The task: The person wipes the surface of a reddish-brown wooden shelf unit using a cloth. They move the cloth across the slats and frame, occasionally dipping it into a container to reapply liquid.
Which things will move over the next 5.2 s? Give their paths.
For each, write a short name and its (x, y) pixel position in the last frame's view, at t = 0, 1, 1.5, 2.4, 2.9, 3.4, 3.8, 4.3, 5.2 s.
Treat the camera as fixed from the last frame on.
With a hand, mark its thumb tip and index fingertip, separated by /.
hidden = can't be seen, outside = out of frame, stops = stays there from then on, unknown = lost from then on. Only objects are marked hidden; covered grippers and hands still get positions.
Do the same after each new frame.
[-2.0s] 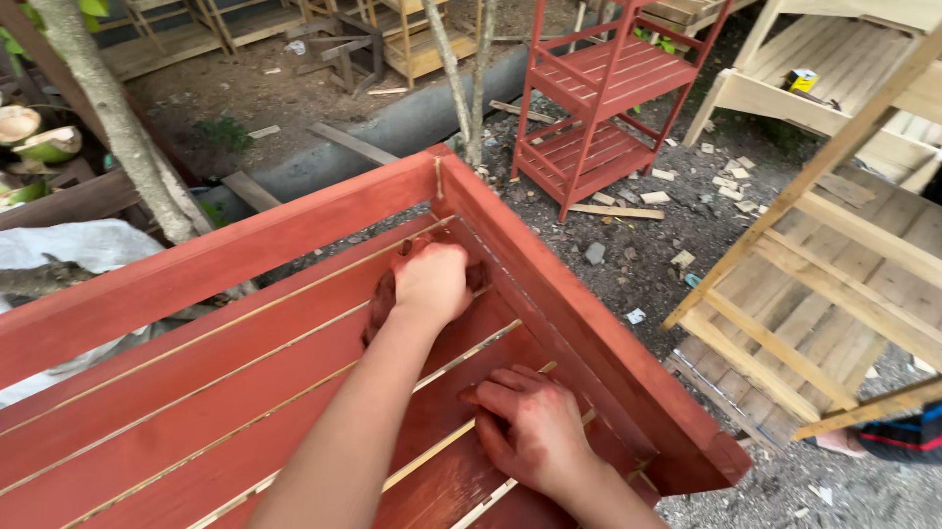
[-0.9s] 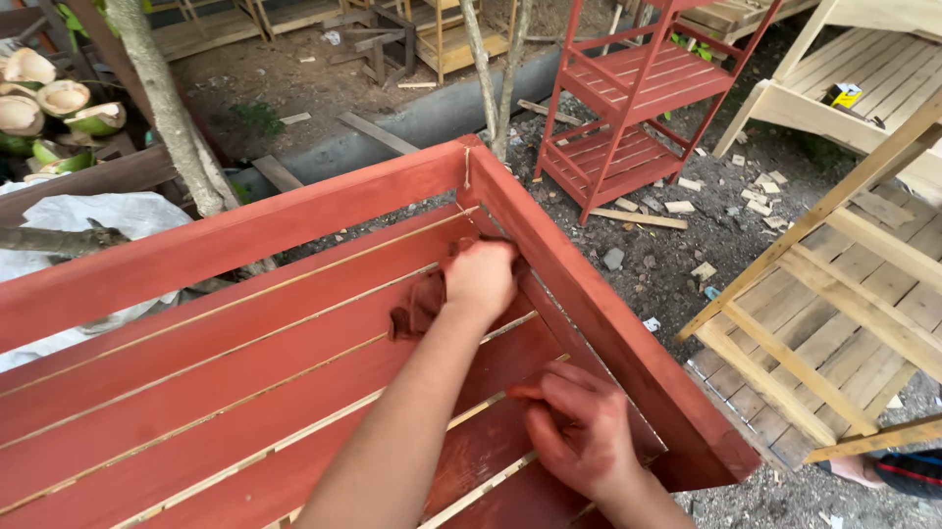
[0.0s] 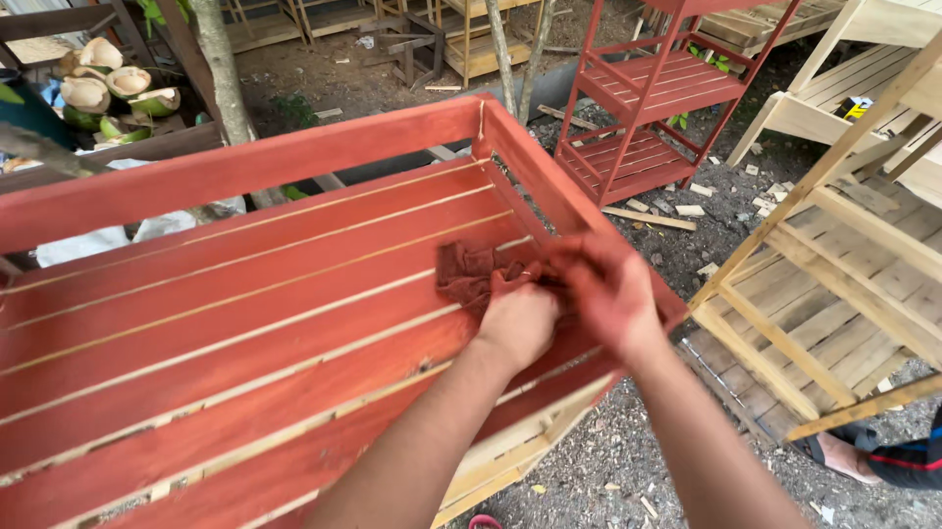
red-stained cloth: (486, 279) (485, 336) (552, 345) (381, 435) (407, 413) (389, 409) (433, 401) (452, 387) (505, 351)
left hand: (551, 320)/(561, 322) (452, 269)/(472, 254) (355, 381)/(343, 347) (205, 496)/(196, 454) (299, 427)/(276, 381) (302, 426)/(263, 379) (301, 426)/(265, 374) (303, 417)/(266, 371) (302, 414)/(271, 370)
right hand: (559, 260)/(547, 249) (490, 371)/(491, 256) (537, 369)/(534, 301) (352, 449)/(347, 439) (373, 444)/(369, 431) (376, 433)/(372, 421) (401, 423)/(395, 413) (420, 408)/(412, 396) (482, 365)/(481, 347)

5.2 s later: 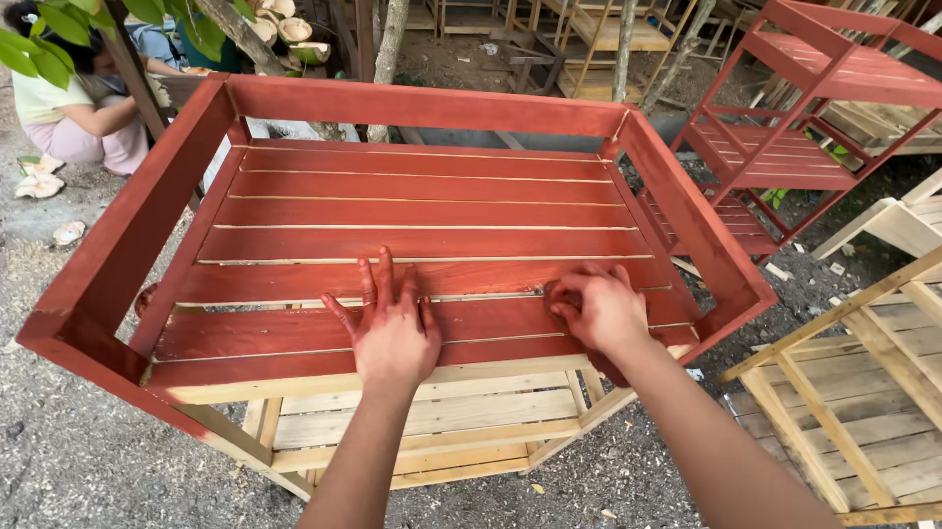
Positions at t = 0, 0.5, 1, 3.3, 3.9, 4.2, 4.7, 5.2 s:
red-stained cloth: (586, 316) (557, 302) (578, 300) (611, 281) (365, 320) (255, 322) (541, 327) (495, 348)
left hand: (422, 306)/(408, 267) (421, 303)/(409, 268) (421, 307)/(409, 274) (323, 343)/(307, 295) (214, 347)/(222, 301) (181, 364)/(183, 313) (347, 317)/(343, 278) (351, 329)/(342, 285)
right hand: (564, 321)/(566, 308) (530, 298)/(528, 286) (546, 302)/(544, 289) (588, 281)/(595, 243) (328, 305)/(344, 294) (221, 362)/(208, 330) (533, 353)/(524, 300) (478, 376)/(445, 349)

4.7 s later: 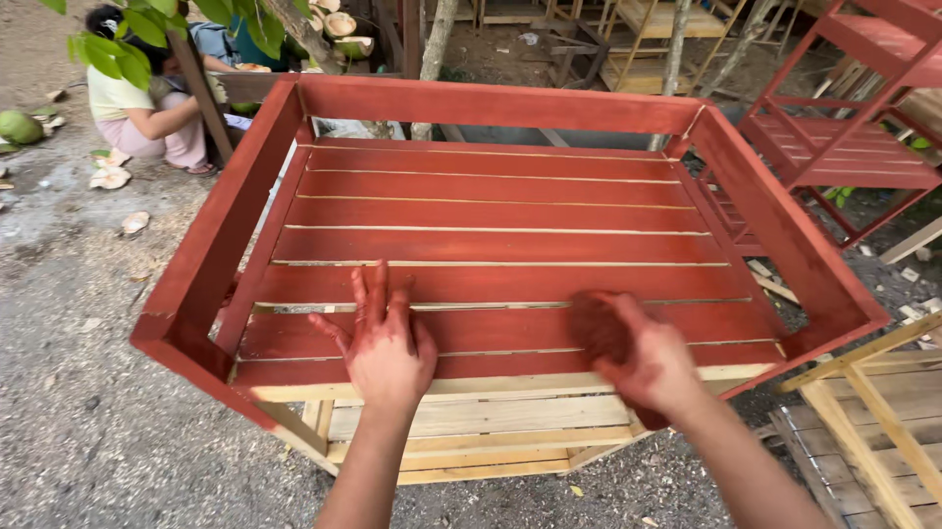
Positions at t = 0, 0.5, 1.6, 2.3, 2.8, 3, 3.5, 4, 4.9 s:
red-stained cloth: (606, 338) (562, 360) (579, 344) (541, 321) (316, 324) (372, 354) (328, 364) (324, 350) (335, 382)
left hand: (410, 321)/(406, 282) (412, 333)/(404, 288) (326, 381)/(318, 333) (315, 396)/(316, 348) (230, 454)/(207, 404) (222, 389)/(187, 374) (215, 376)/(190, 368) (231, 368)/(198, 361) (234, 364)/(210, 357)
right hand: (598, 364)/(589, 309) (544, 388)/(510, 358) (559, 356)/(532, 332) (524, 330)/(499, 308) (288, 331)/(262, 315) (333, 367)/(318, 343) (269, 357)/(263, 340) (265, 331)/(259, 318) (273, 356)/(274, 335)

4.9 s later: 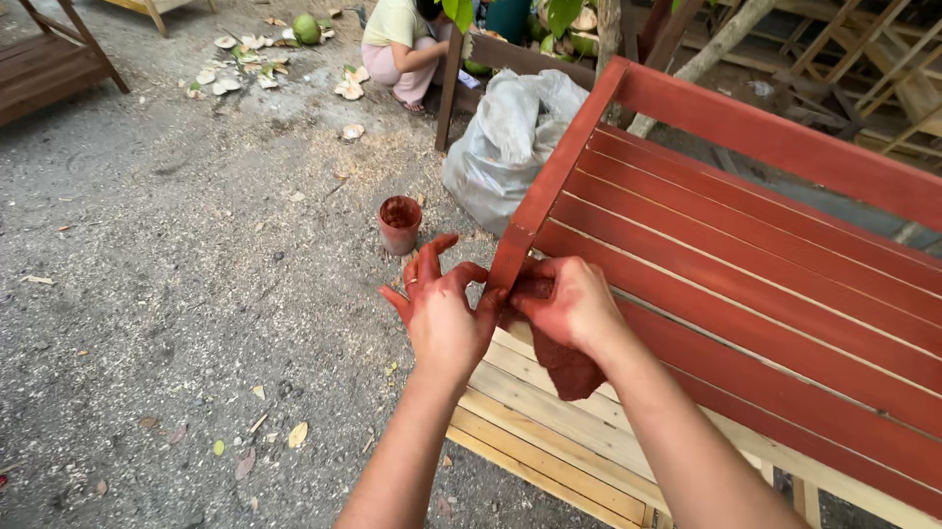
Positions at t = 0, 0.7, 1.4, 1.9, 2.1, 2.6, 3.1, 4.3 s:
red-stained cloth: (559, 350) (553, 337) (875, 482) outside outside (692, 392) outside (769, 314)
left hand: (501, 296)/(486, 281) (482, 322)/(484, 296) (687, 390)/(706, 365) (785, 435)/(814, 406) (781, 426)/(801, 387) (692, 343)/(713, 331) (782, 344)/(818, 312) (625, 303)/(647, 276)
right hand: (519, 302)/(521, 285) (529, 301)/(529, 285) (867, 435)/(879, 419) outside outside (642, 353)/(656, 328) outside (730, 306)/(774, 281)

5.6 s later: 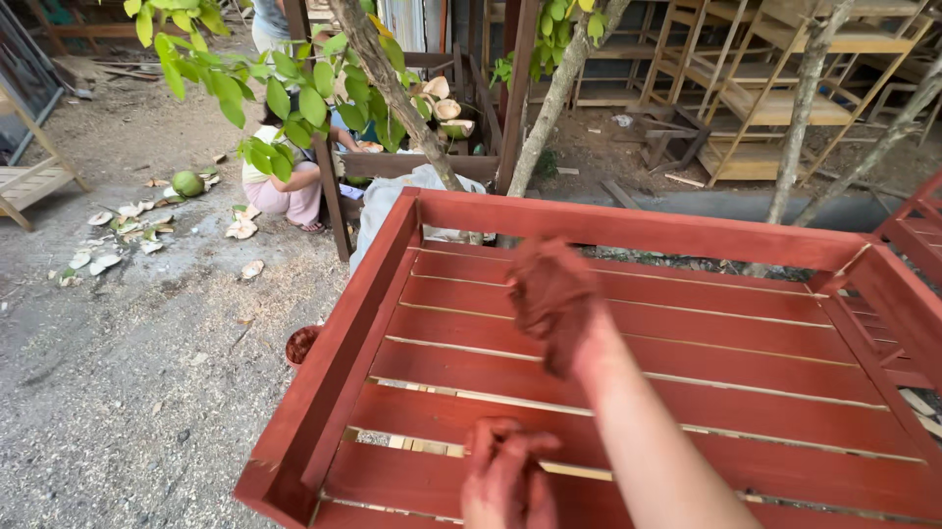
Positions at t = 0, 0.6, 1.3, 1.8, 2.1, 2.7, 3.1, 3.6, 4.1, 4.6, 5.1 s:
red-stained cloth: (552, 297) (448, 275) (739, 308) (798, 323) (652, 300) (614, 349) (648, 461) outside outside outside outside
left hand: (520, 473)/(546, 439) (423, 419)/(436, 403) (652, 322)/(647, 283) (680, 323)/(674, 274) (636, 310)/(630, 266) (559, 321)/(549, 282) (616, 407)/(622, 365) outside/(788, 519) outside outside outside
right hand: (558, 253)/(535, 247) (419, 282)/(424, 254) (719, 317)/(725, 293) (766, 320)/(776, 299) (636, 293)/(632, 270) (649, 310)/(607, 304) (671, 436)/(658, 388) outside outside outside outside/(335, 508)

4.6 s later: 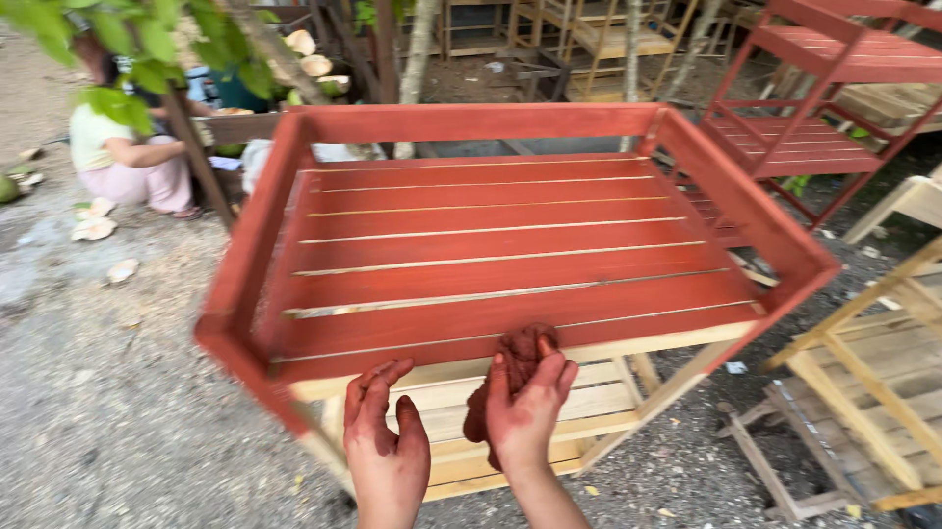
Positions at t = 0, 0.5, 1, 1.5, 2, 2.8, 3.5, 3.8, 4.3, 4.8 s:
red-stained cloth: (505, 385) (254, 431) (292, 411) (325, 418) (285, 431) (371, 409) (289, 433) (294, 419) (268, 442) (286, 442)
left hand: (401, 405)/(404, 363) (166, 471)/(171, 423) (218, 435)/(225, 390) (238, 423)/(252, 386) (232, 425)/(245, 396) (241, 415)/(258, 392) (214, 412)/(230, 386) (204, 412)/(225, 386) (172, 435)/(187, 409) (230, 444)/(246, 410)
right hand: (502, 359)/(541, 341) (247, 420)/(285, 378) (280, 402)/(297, 367) (309, 432)/(293, 409) (288, 418)/(310, 406) (390, 378)/(398, 384) (327, 390)/(338, 390) (331, 387)/(338, 391) (335, 376)/(345, 381) (324, 392)/(332, 395)

